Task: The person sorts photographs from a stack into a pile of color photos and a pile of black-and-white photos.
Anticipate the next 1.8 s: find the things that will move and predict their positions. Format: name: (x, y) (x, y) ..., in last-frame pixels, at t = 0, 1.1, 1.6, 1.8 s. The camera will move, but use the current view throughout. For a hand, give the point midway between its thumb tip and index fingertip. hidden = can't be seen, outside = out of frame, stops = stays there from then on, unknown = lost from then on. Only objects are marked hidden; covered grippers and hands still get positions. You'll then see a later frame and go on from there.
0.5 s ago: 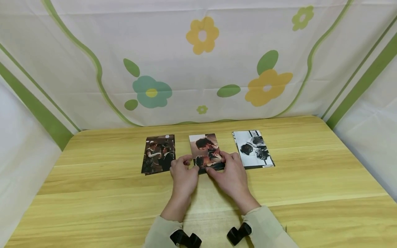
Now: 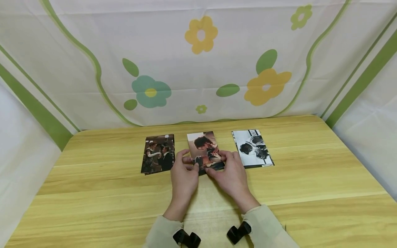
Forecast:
color photo of a couple in pinkish tones: (205, 151) (206, 147) (203, 144) (191, 145)
left hand: (194, 158) (190, 153) (186, 148) (175, 150)
right hand: (214, 162) (218, 152) (217, 149) (206, 151)

